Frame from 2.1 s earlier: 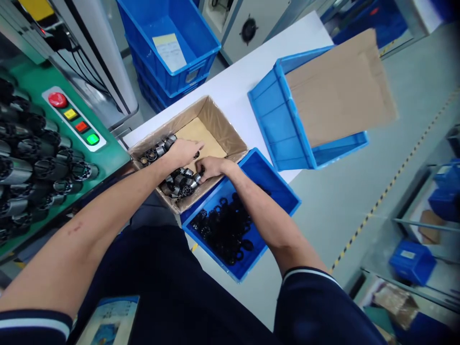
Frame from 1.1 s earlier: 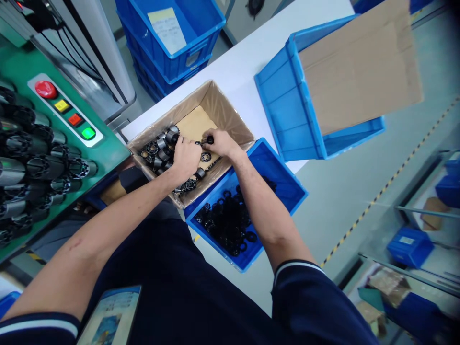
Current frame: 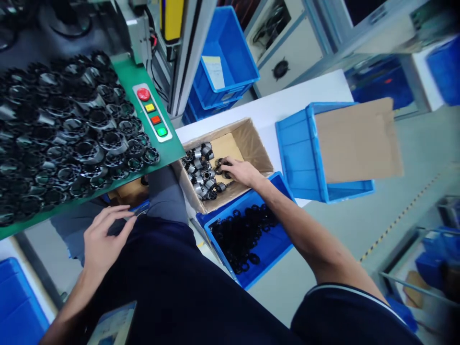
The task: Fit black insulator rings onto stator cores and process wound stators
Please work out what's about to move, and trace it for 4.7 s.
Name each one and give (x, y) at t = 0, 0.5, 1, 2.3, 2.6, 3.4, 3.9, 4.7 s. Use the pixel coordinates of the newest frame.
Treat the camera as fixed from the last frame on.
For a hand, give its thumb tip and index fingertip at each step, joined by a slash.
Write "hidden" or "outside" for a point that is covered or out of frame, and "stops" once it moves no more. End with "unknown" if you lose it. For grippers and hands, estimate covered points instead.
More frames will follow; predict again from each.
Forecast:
bunch of black and silver stator cores: hidden hidden hidden hidden hidden (214, 157) (224, 151) (222, 151)
left hand: (132, 217)/(132, 216) (19, 252)/(18, 253) outside outside (170, 205)/(175, 199) (222, 154)/(218, 147) (220, 151)/(217, 147) (214, 164)/(209, 157)

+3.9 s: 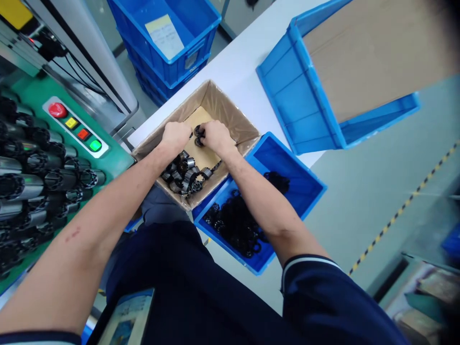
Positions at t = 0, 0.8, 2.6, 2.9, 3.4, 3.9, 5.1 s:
bunch of black and silver stator cores: (199, 135) (197, 135) hidden (23, 255) (29, 247) outside hidden
left hand: (191, 138)/(189, 134) (191, 154)/(184, 148) outside outside outside outside outside

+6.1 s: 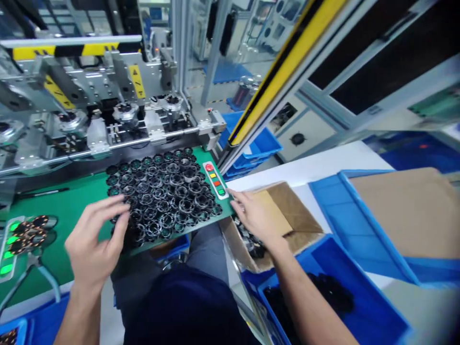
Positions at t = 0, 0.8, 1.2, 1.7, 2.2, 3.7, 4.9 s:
bunch of black and silver stator cores: hidden (271, 233) (275, 217) (275, 217) (273, 220) hidden (158, 179)
left hand: (127, 215)/(130, 211) (269, 243)/(272, 240) (270, 229)/(268, 226) (261, 228)/(261, 224) (270, 228)/(265, 219) (99, 241)/(105, 237) (111, 234)/(113, 235)
right hand: (234, 201)/(228, 192) (266, 239)/(266, 232) (269, 223)/(271, 217) (259, 235)/(260, 232) (269, 226)/(273, 220) unknown

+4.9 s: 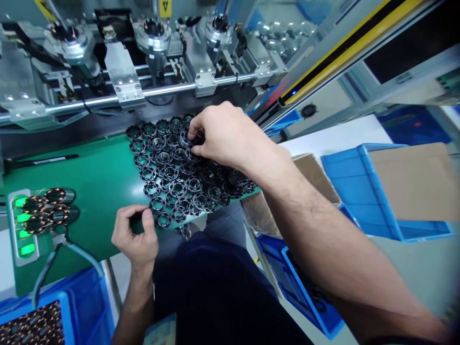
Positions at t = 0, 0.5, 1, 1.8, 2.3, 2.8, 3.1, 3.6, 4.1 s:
bunch of black and silver stator cores: hidden hidden (276, 192) (291, 201) (286, 196) (285, 194) (280, 192) (288, 197) (266, 195)
right hand: (199, 147)/(190, 138) (314, 193)/(312, 191) (272, 194)/(274, 190) (286, 202)/(287, 197) (286, 200)/(282, 200) (285, 202)/(280, 199) (286, 196)/(273, 189) (278, 195)/(281, 196) (276, 205)/(261, 196)

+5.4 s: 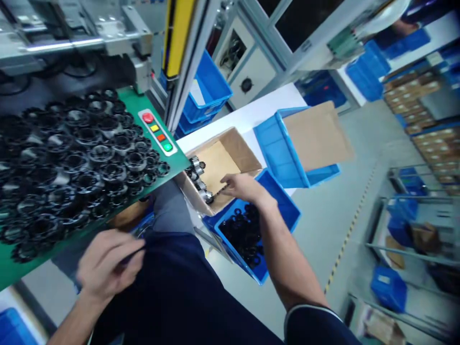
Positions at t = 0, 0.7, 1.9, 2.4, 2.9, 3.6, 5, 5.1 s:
bunch of black and silver stator cores: hidden (210, 188) (228, 183) (14, 276) outside outside hidden hidden
black and silver stator core: hidden (207, 191) (114, 259) outside outside outside outside outside
left hand: (160, 236)/(157, 234) (208, 196)/(206, 194) (115, 267)/(107, 276) outside outside outside outside outside
right hand: (219, 189)/(219, 184) (207, 188)/(207, 181) (223, 190)/(226, 182) (31, 284)/outside outside outside (111, 266)/(73, 265) (130, 253)/(98, 249)

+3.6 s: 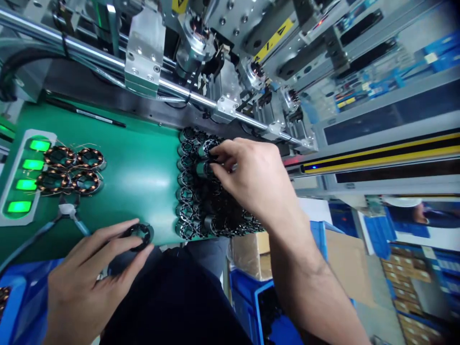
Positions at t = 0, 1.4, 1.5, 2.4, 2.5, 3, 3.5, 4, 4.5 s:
black and silver stator core: (139, 236) (199, 190) (200, 187) hidden hidden hidden hidden hidden hidden
black and silver stator core: hidden hidden hidden hidden hidden (252, 240) (268, 248) (308, 285) (202, 211)
black and silver stator core: hidden hidden hidden hidden hidden (274, 220) (269, 222) (240, 293) (188, 248)
left hand: (144, 243)/(141, 242) (203, 194)/(203, 193) (203, 192)/(203, 191) (219, 261)/(225, 268) (245, 282)/(256, 290) (268, 237)/(269, 234) (270, 242)/(268, 235) (240, 300)/(248, 282) (186, 253)/(188, 243)
right hand: (217, 164)/(209, 159) (259, 284)/(239, 263) (264, 280)/(246, 259) (276, 213)/(268, 203) (283, 218)/(276, 209) (248, 242)/(247, 236) (264, 244)/(262, 242) (304, 291)/(312, 280) (197, 212)/(198, 203)

